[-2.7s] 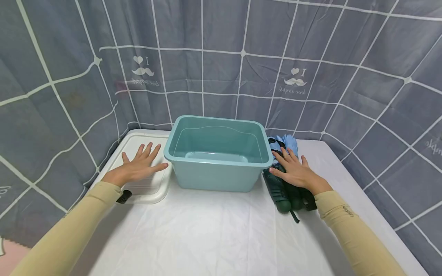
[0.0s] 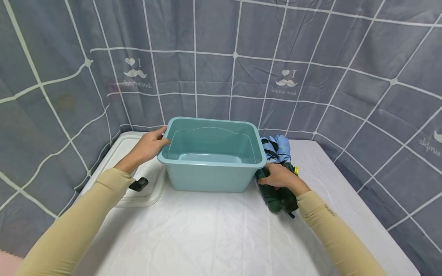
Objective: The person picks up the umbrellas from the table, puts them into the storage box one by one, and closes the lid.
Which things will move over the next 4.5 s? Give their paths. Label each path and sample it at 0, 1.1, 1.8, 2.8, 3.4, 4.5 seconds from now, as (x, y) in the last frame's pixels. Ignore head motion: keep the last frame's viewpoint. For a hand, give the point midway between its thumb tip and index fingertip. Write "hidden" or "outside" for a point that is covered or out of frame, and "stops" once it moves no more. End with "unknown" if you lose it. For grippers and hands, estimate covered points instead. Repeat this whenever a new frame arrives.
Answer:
dark green folded umbrella: (268, 190) (266, 191) (265, 191) (275, 173) (279, 154) (249, 132)
right hand: (256, 173) (257, 175) (258, 176) (269, 157) (273, 138) (241, 116)

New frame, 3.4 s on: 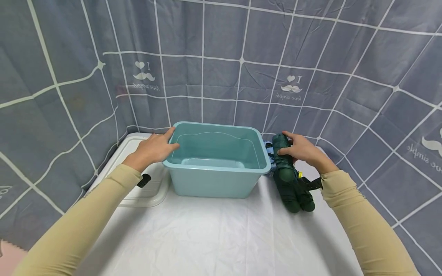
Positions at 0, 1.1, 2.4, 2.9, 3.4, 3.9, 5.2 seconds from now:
dark green folded umbrella: (283, 157) (254, 134) (205, 147) (198, 153) (191, 157) (187, 159) (186, 160)
right hand: (278, 141) (247, 119) (196, 136) (189, 149) (183, 157) (178, 160) (188, 142)

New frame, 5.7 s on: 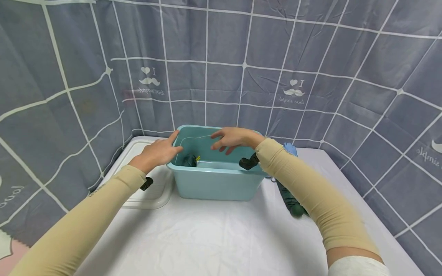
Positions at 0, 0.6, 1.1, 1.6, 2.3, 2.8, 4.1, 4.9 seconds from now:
dark green folded umbrella: (289, 198) (289, 198) (289, 198) (289, 198) (289, 198) (289, 198) (285, 192) (281, 191)
right hand: (207, 143) (233, 139) (255, 139) (271, 146) (279, 162) (281, 168) (278, 177) (276, 179)

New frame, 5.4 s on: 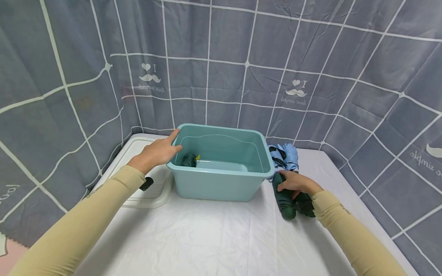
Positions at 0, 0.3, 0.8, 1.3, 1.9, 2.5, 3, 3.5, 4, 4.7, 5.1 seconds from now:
dark green folded umbrella: (284, 195) (284, 196) (289, 191) (291, 178) (294, 155) (288, 140) (273, 136) (255, 138) (243, 142) (229, 150) (222, 156)
left hand: (177, 136) (177, 136) (178, 139) (179, 138) (183, 137) stops
right hand: (276, 181) (277, 181) (280, 175) (284, 162) (287, 139) (281, 123) (266, 120) (248, 122) (234, 128) (219, 138) (213, 153)

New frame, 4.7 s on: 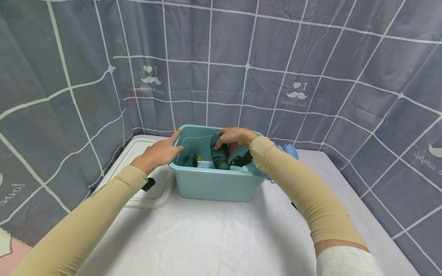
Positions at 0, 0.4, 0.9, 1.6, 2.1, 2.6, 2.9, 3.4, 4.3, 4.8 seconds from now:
dark green folded umbrella: (220, 153) (212, 159) (208, 164) (202, 163) stops
right hand: (213, 141) (206, 155) (201, 164) (198, 162) (197, 155) (202, 150) (208, 147) (228, 144) (270, 146) (281, 152)

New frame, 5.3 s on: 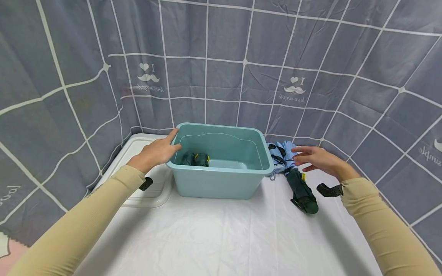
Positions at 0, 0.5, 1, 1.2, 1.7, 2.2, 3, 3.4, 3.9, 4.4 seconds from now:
dark green folded umbrella with yellow tag: (302, 191) (302, 191) (302, 191) (302, 191) (302, 191) (302, 191) (305, 185) (305, 176) (296, 160) (285, 148)
right hand: (290, 155) (295, 162) (298, 168) (297, 172) (297, 177) (297, 177) (300, 171) (299, 160) (291, 143) (280, 132)

